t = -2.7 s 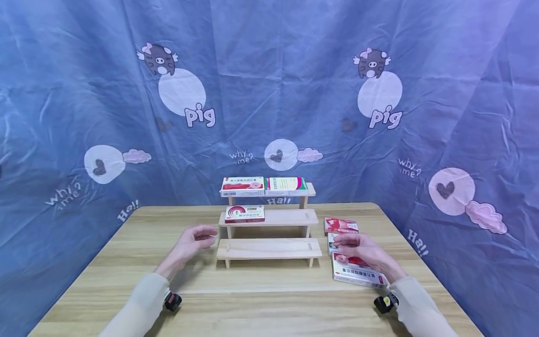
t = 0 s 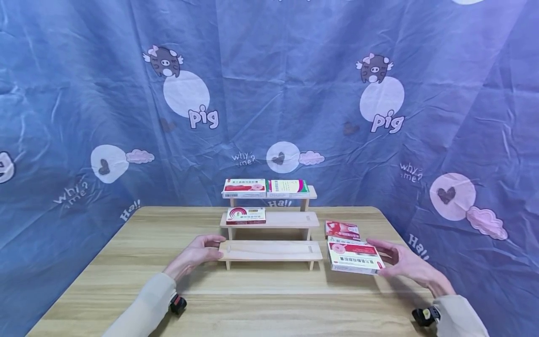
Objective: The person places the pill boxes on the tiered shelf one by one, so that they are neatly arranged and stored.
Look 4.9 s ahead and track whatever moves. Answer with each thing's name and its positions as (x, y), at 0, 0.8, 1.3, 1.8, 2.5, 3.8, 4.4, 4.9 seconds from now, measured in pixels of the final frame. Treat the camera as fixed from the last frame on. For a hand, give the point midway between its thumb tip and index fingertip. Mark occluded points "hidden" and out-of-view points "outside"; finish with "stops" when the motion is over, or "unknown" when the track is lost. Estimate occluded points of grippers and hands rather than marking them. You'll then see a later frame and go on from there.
white pill box with red band: hidden hidden (321, 230) (307, 221) (295, 218) (288, 216) stops

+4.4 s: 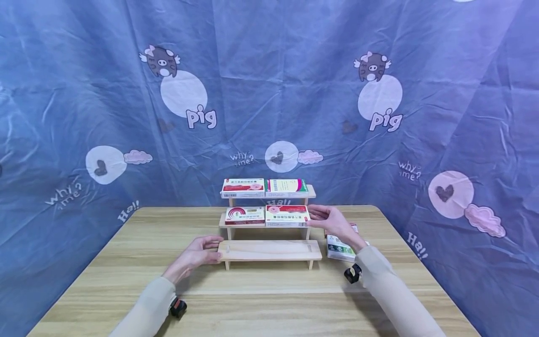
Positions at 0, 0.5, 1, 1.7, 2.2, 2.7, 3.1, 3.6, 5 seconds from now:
white and green pill box: (343, 249) (343, 249) (343, 249) (343, 249) (343, 249) (348, 250) (348, 249) (347, 247) (319, 247)
right hand: (314, 216) (322, 218) (335, 230) (356, 240) (367, 245) (369, 250) (369, 257) (370, 253) (344, 249)

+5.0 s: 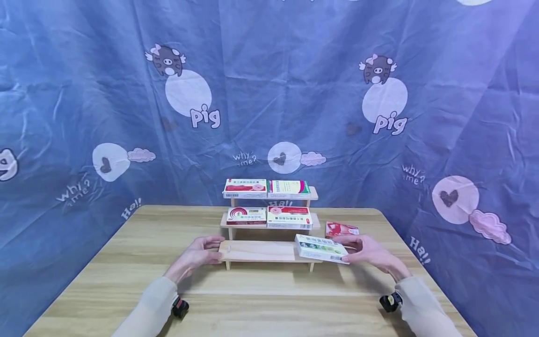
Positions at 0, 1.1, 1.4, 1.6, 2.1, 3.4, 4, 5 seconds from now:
white and green pill box: (322, 249) (288, 252) (279, 251) (275, 250) (263, 249) (247, 249) stops
right hand: (346, 252) (310, 255) (301, 254) (296, 253) (284, 252) (268, 251) (267, 252) (283, 249)

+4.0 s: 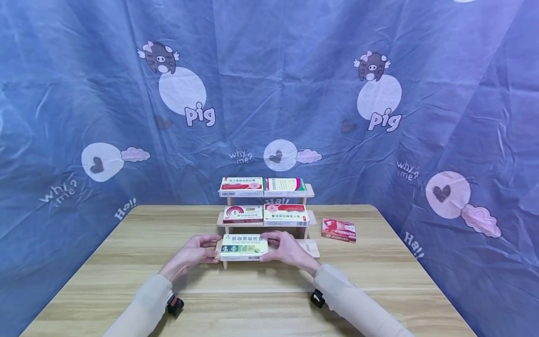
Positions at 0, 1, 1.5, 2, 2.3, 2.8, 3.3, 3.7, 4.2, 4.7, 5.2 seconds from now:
right hand: (264, 250) (281, 247) (295, 250) (317, 242) (329, 234) (341, 232) (350, 228) (351, 232) (353, 236) (354, 238) (354, 242)

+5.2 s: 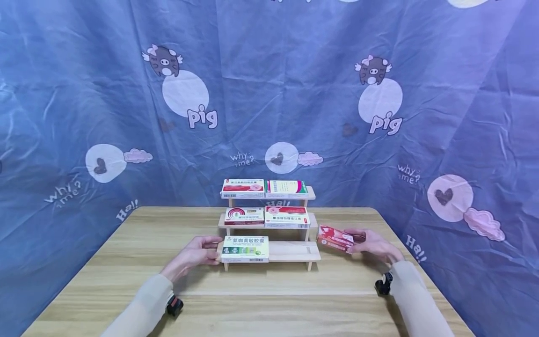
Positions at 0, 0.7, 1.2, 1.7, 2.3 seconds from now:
small red pill box: (335, 239) (332, 246) (321, 249) (309, 248) hidden
right hand: (355, 244) (353, 248) (342, 251) (331, 251) unknown

